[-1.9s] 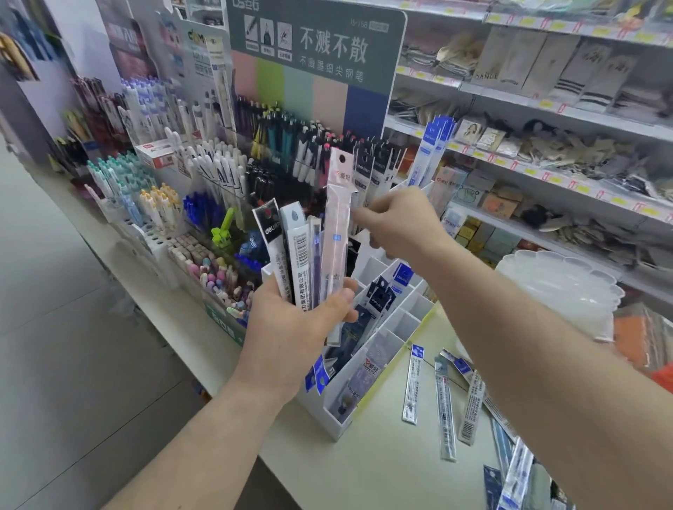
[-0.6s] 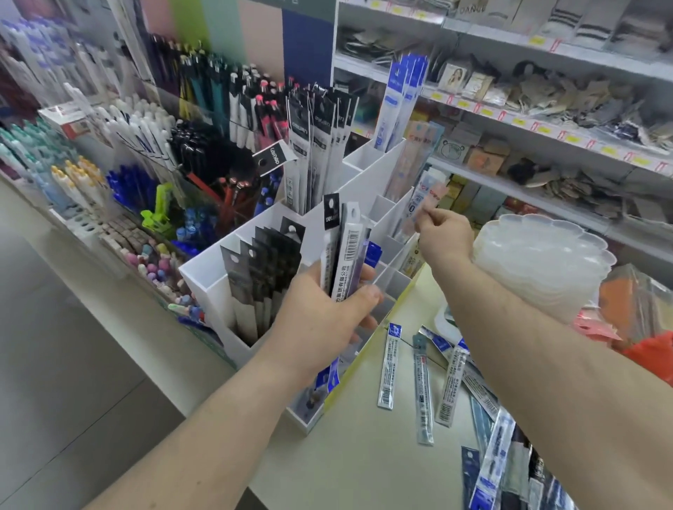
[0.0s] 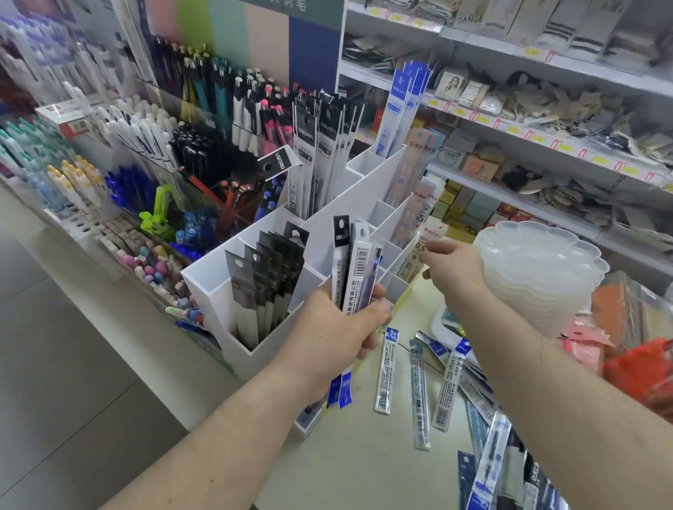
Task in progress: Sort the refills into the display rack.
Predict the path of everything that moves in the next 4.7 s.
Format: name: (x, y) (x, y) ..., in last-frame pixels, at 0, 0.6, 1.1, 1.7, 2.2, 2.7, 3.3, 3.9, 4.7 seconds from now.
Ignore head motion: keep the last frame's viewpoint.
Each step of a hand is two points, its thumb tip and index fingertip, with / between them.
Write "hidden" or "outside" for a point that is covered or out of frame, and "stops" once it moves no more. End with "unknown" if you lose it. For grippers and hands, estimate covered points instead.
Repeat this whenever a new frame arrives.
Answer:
pink refill packet: (412, 215) (412, 215) (412, 215) (411, 210) (475, 142) (408, 167) stops
blue-tab clear refill packet: hidden (404, 378) (390, 296) (369, 284) (370, 280) (375, 285) (475, 321) (421, 332) (385, 270)
blue-tab barcode refill packet: (352, 305) (398, 340) (374, 282) (354, 272) (354, 271) (357, 277) (396, 338) (337, 322) (330, 319)
black-tab white refill packet: (340, 273) (388, 323) (361, 260) (341, 252) (340, 251) (340, 255) (376, 317) (315, 293) (311, 301)
left hand: (380, 304)/(383, 296) (430, 374)/(443, 352) (395, 297)/(404, 285) (372, 284)/(380, 269) (374, 280)/(381, 267) (384, 282)/(391, 270) (424, 334)/(433, 331) (373, 321)/(363, 323) (356, 322)/(356, 321)
right hand: (424, 255)/(421, 242) (407, 338)/(405, 359) (435, 236)/(428, 230) (404, 214)/(404, 220) (489, 135)/(480, 144) (405, 174)/(408, 186) (483, 280)/(463, 300) (444, 349)/(442, 350) (392, 247)/(394, 274)

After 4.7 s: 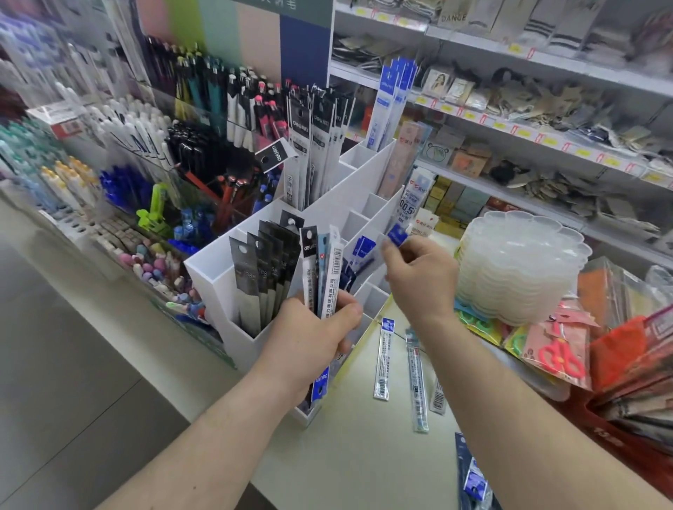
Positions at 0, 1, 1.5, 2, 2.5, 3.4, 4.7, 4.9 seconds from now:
blue-tab barcode refill packet: (328, 305) (464, 330) (423, 304) (394, 255) (353, 268) hidden hidden hidden
white 0.5 refill packet: hidden (387, 339) (363, 326) (312, 322) (321, 326) (447, 330) (396, 280) (403, 238)
teal 0.5 refill packet: (321, 279) (374, 343) (355, 325) (305, 317) (314, 324) (399, 335) (372, 311) (377, 246)
black and grey refill packet: hidden hidden hidden hidden hidden (380, 344) (318, 331) (303, 268)
black-tab white refill packet: (309, 289) (362, 335) (344, 318) (292, 317) (304, 321) (360, 330) (279, 310) (173, 296)
left hand: (353, 307)/(353, 306) (401, 351)/(414, 341) (400, 352)/(394, 345) (337, 334)/(336, 334) (351, 339)/(350, 329) (403, 339)/(417, 323) (296, 307)/(327, 325) (189, 286)/(225, 312)
right hand: (385, 237)/(388, 262) (464, 310)/(455, 320) (408, 324)/(411, 296) (393, 258)/(387, 248) (374, 294)/(345, 293) (434, 298)/(421, 300) (335, 284)/(333, 293) (334, 229)/(331, 238)

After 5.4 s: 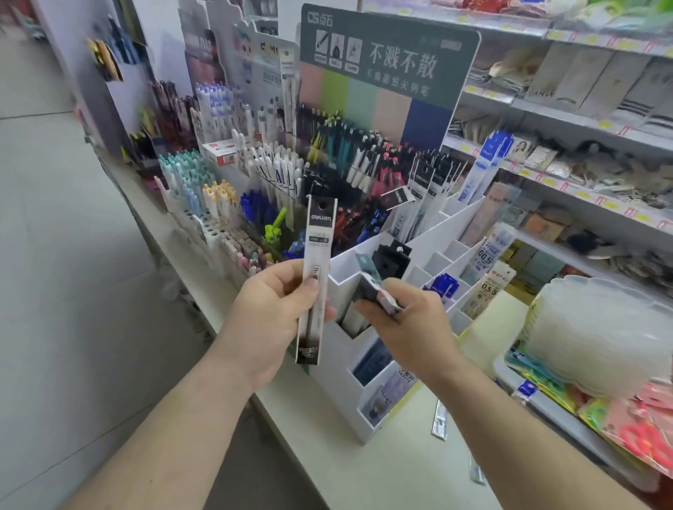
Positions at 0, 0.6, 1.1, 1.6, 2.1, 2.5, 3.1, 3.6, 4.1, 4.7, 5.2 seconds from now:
white 0.5 refill packet: (385, 300) (546, 206) (455, 191) (412, 195) (459, 196) (537, 237) (572, 340) (573, 322) (540, 258) (478, 260) (480, 260)
teal 0.5 refill packet: (370, 273) (510, 219) (448, 172) (401, 180) (444, 201) (493, 281) (502, 321) (499, 308) (472, 240) (472, 232) (514, 221)
black-tab white refill packet: (314, 281) (437, 226) (416, 210) (401, 213) (408, 202) hidden hidden hidden hidden hidden hidden
left hand: (313, 279)/(332, 271) (367, 219)/(382, 217) (364, 214)/(390, 193) (381, 199)/(398, 153) (385, 190)/(393, 153) (478, 264)/(485, 243) (499, 317)/(510, 313) (489, 302)/(507, 310) (458, 263)/(476, 248) (456, 256)/(476, 240) (472, 250)/(470, 232)
right hand: (359, 301)/(388, 316) (482, 189)/(478, 208) (432, 182)/(440, 208) (396, 198)/(414, 218) (411, 194)/(415, 190) (491, 211)/(474, 238) (592, 302)/(523, 306) (571, 299)/(568, 305) (541, 260)/(538, 261) (487, 258)/(489, 262) (524, 216)/(517, 224)

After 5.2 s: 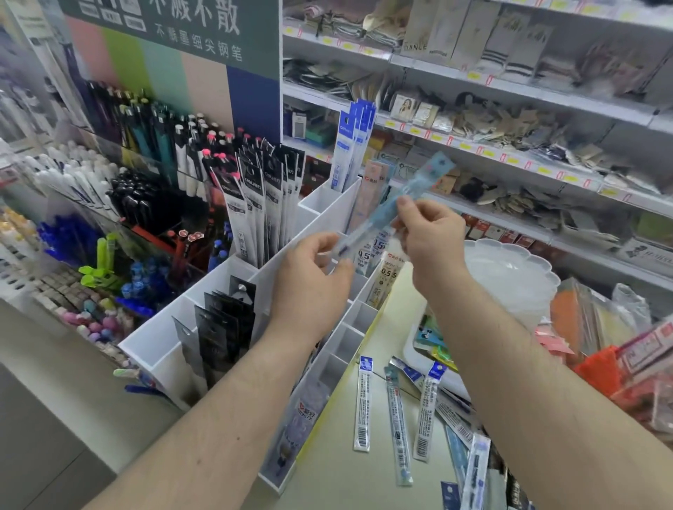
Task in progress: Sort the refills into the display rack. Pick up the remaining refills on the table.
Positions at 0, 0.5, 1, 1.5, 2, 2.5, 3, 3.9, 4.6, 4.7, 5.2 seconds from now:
teal 0.5 refill packet: (389, 208) (367, 201) (362, 201) stops
blue-tab white refill packet: (363, 404) (363, 404) (363, 404) (363, 404) (367, 373) (381, 411) (359, 476) (380, 416) (417, 441) (414, 431) (371, 401)
grey-teal refill packet: (399, 426) (399, 426) (399, 426) (399, 426) (400, 429) (370, 470) (356, 489) (374, 427) (412, 454) (409, 440) (371, 412)
bunch of blue-tab refill packets: (431, 408) (431, 408) (431, 408) (431, 408) (431, 408) (427, 392) (420, 443) (516, 378) (500, 392) (505, 384) (454, 388)
left hand: (346, 255)/(342, 232) (342, 273)/(341, 247) (353, 278)/(356, 254) (401, 360)/(407, 326) (404, 416)/(394, 386) (372, 449)/(383, 421) (359, 464)/(355, 426) (392, 415)/(394, 418) (446, 490)/(431, 446) (416, 463)/(417, 452) (421, 440)/(391, 403)
right hand: (398, 200)/(392, 213) (359, 209)/(357, 215) (378, 218)/(394, 214) (414, 293)/(419, 294) (428, 430)/(462, 427) (412, 434)/(459, 407) (430, 461)/(426, 436) (475, 379)/(470, 369) (468, 379)/(448, 376) (471, 375)/(455, 371) (421, 409)/(419, 406)

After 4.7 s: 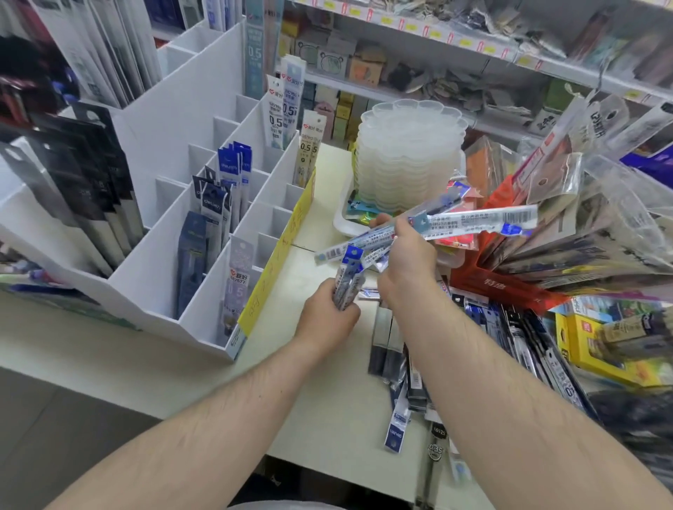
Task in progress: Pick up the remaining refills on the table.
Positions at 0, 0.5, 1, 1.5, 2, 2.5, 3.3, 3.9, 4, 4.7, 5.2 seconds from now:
blue-tab white refill packet: (346, 280) (297, 252) (324, 240) hidden hidden hidden hidden hidden hidden hidden hidden
grey-teal refill packet: (344, 289) (299, 263) (310, 271) (319, 277) (327, 252) (322, 251) (322, 241) (326, 251) (329, 253) (320, 277) (314, 267)
bunch of blue-tab refill packets: (423, 226) (378, 235) (347, 253) (324, 293) (325, 271) (322, 272) (327, 268) (328, 270) (328, 272) (318, 289) (313, 278)
bunch of black and blue refill packets: (394, 342) (394, 342) (394, 342) (394, 342) (394, 342) (394, 342) (394, 342) (394, 342) (394, 342) (403, 326) (380, 323)
left hand: (352, 306)/(352, 296) (348, 276)/(319, 254) (368, 281)/(338, 244) (342, 292)/(331, 274) (348, 272)/(338, 256) (334, 260)/(333, 248) (337, 254)/(338, 228) (352, 277)/(349, 268) (348, 277)/(346, 275) (332, 295)/(326, 291) (333, 282)/(326, 289)
right hand: (391, 218)/(377, 221) (347, 254)/(344, 250) (317, 280)/(330, 259) (316, 339)/(325, 289) (324, 277)/(352, 239) (423, 195)/(409, 215) (312, 335)/(326, 269) (309, 329)/(313, 295) (313, 350)/(320, 310) (378, 323)/(442, 312) (354, 335)/(410, 313)

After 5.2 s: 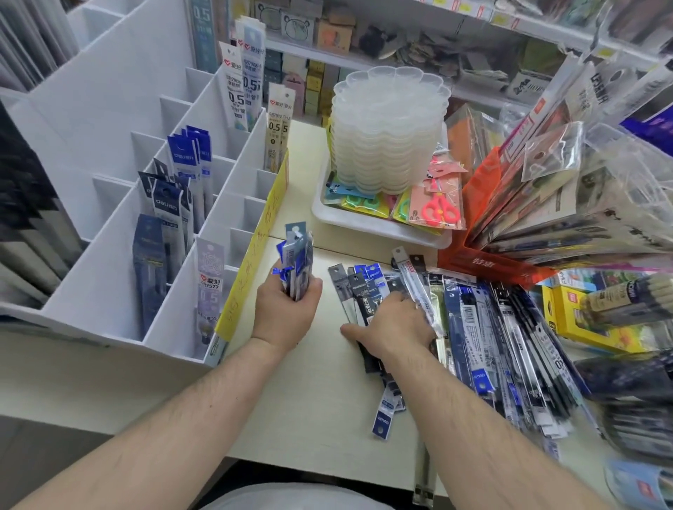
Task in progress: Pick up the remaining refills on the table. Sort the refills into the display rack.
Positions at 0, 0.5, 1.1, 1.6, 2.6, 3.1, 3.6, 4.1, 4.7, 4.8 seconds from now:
grey-teal refill packet: (294, 263) (295, 265) (335, 295) (309, 280) (297, 276) hidden hidden hidden hidden hidden
bunch of blue-tab refill packets: (294, 276) (293, 289) (326, 314) (304, 302) (298, 301) (310, 299) (291, 285) (280, 290) (253, 306) (232, 311)
bunch of black and blue refill packets: (370, 315) (392, 323) (424, 285) (394, 282) (352, 276) (306, 312) (248, 307) (237, 310) (227, 389) (196, 440)
dark blue refill packet: hidden hidden hidden hidden hidden hidden (293, 291) (329, 275) (348, 253) (341, 264)
left hand: (317, 277)/(310, 283) (315, 283)/(307, 276) (353, 313)/(352, 303) (333, 302)/(326, 283) (327, 273)/(320, 286) (345, 287)/(348, 283) (307, 289)/(327, 262) (324, 282)/(323, 259) (292, 304)/(286, 284) (272, 309)/(262, 285)
right hand: (344, 327)/(399, 299) (374, 318)/(383, 307) (403, 266)/(408, 260) (370, 280)/(375, 261) (338, 266)/(336, 276) (348, 261)/(306, 268) (315, 278)/(323, 258) (303, 290)/(296, 280) (345, 244)/(319, 273) (332, 255)/(320, 273)

